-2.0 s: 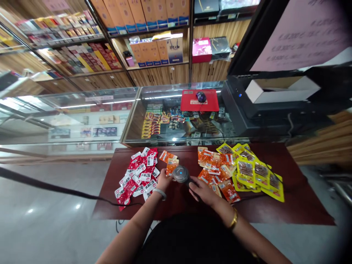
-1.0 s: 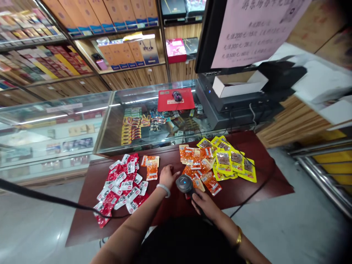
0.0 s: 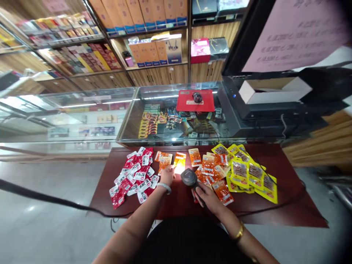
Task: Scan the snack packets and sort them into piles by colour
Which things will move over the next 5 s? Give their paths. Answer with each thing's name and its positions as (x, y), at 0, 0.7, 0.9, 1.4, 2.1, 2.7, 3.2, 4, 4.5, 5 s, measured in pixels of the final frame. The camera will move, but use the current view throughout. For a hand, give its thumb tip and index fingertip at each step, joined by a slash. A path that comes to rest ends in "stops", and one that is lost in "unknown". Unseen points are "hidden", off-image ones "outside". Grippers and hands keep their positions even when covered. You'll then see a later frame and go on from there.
handheld barcode scanner: (189, 177) (191, 182) (201, 182) (202, 179) (182, 187) (209, 186) (187, 182) (196, 180) (220, 180) (193, 177)
orange snack packet: (180, 163) (158, 169) (158, 169) (158, 169) hidden hidden hidden hidden hidden hidden
orange snack packet: (195, 157) (195, 157) (195, 157) (180, 163) (158, 173) (159, 175) (159, 175) hidden hidden hidden
orange snack packet: hidden hidden hidden (201, 174) (201, 174) (200, 173) (178, 177) (159, 172) (163, 183) (163, 183)
orange snack packet: hidden hidden hidden hidden hidden hidden (207, 165) (207, 165) (210, 161) (184, 176)
left hand: (177, 168)/(177, 171) (180, 164)/(176, 160) (194, 159)/(186, 157) unknown
right hand: (196, 187)/(193, 190) (199, 193)/(194, 193) (207, 193)/(202, 193) (210, 189)/(204, 187) (190, 197)/(187, 195) (215, 199)/(210, 197) (194, 193)/(190, 191) (204, 191)/(201, 193) (227, 193)/(225, 198) (201, 187)/(197, 189)

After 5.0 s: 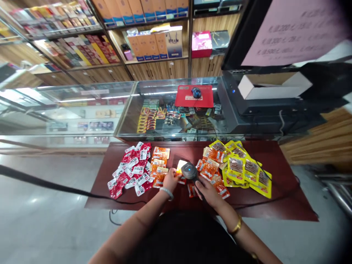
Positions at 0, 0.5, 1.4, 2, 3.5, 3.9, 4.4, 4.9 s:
handheld barcode scanner: (189, 172) (176, 180) (212, 187) (188, 185) (218, 182) (194, 174) (188, 180) (197, 183)
orange snack packet: (181, 170) (153, 172) (156, 173) (156, 173) hidden hidden hidden hidden
orange snack packet: (192, 190) (194, 188) (199, 183) (177, 178) (172, 174) (172, 174) (172, 174) hidden
orange snack packet: hidden hidden hidden hidden (203, 169) (186, 170) (161, 166) (156, 170)
left hand: (180, 175)/(178, 173) (155, 175)/(153, 174) (196, 193)/(192, 185) (178, 188)/(173, 186) (203, 172)/(200, 168) (185, 177)/(183, 176) (169, 173)/(164, 163) (179, 177)/(177, 165)
right hand: (196, 181)/(193, 183) (182, 191)/(181, 188) (220, 200)/(215, 197) (196, 196)/(192, 192) (223, 195)/(217, 195) (201, 185)/(197, 184) (195, 192)/(191, 188) (203, 194)/(199, 191)

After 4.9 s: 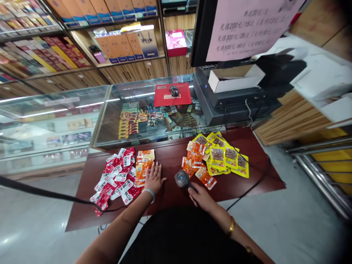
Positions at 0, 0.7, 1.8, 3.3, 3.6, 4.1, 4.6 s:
handheld barcode scanner: (182, 179) (197, 172) (189, 176) (171, 175) (178, 174) (205, 173) (198, 172)
orange snack packet: (188, 166) (182, 171) (151, 174) hidden hidden hidden hidden
orange snack packet: hidden hidden (186, 163) (141, 166) stops
left hand: (166, 177)/(164, 166) (177, 175)/(175, 175) (177, 169)/(176, 161) (141, 169)/(137, 167) (144, 168)/(134, 164) (198, 162)/(190, 159) unknown
right hand: (188, 188)/(185, 186) (203, 181)/(203, 186) (195, 186)/(192, 185) (177, 184)/(177, 183) (184, 183)/(182, 182) (210, 183)/(207, 187) (204, 181)/(202, 183)

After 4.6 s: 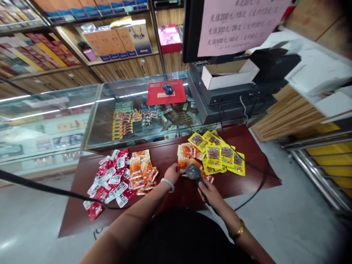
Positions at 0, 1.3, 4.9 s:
handheld barcode scanner: (193, 172) (180, 174) (158, 184)
orange snack packet: hidden (183, 157) (132, 176)
right hand: (199, 182)/(197, 184) (186, 184)/(185, 185) (164, 193)/(165, 190)

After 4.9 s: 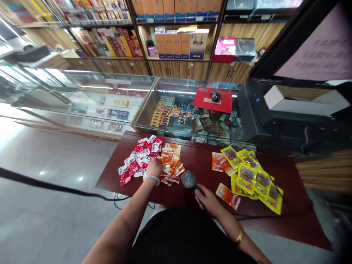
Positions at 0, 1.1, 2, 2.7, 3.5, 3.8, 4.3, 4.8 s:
handheld barcode scanner: (189, 179) (238, 198) (204, 176) (223, 174) (212, 174) (206, 174) (208, 178) (205, 174)
orange snack packet: (164, 161) (170, 158) hidden hidden hidden hidden hidden hidden
orange snack packet: (228, 196) (220, 189) (178, 150) (181, 149) hidden hidden hidden hidden
orange snack packet: (218, 163) (218, 163) (218, 163) (218, 158) (201, 161) (195, 164) (194, 174) (193, 168)
left hand: (163, 164)/(158, 160) (218, 184)/(218, 183) (186, 154)/(185, 145) (220, 164)/(215, 148) (200, 169)/(199, 151) (194, 171)/(192, 152) (191, 175)/(194, 169) (188, 170)/(189, 165)
right hand: (195, 189)/(192, 187) (245, 211)/(236, 208) (210, 187)/(205, 185) (230, 185)/(223, 184) (219, 185)/(213, 183) (211, 185)/(207, 184) (214, 189)/(210, 189) (211, 184)/(207, 187)

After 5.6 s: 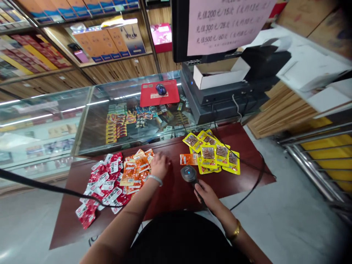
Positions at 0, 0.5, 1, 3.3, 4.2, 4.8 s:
handheld barcode scanner: (189, 174) (190, 173) (163, 176) (176, 162) (211, 169) (173, 168)
orange snack packet: (189, 159) (184, 161) (159, 169) (144, 156) (144, 156) hidden
yellow snack packet: (208, 156) (208, 156) (208, 156) (160, 157) (157, 150) (157, 150)
yellow snack packet: hidden hidden hidden (206, 156) (178, 164) (157, 170)
left hand: (168, 163)/(167, 158) (182, 169)/(180, 165) (159, 177)/(155, 171) (158, 161)/(156, 158) unknown
right hand: (195, 183)/(191, 182) (197, 183)/(193, 182) (169, 185)/(169, 186) (181, 171)/(181, 175) (219, 180)/(213, 179) (180, 179)/(180, 182)

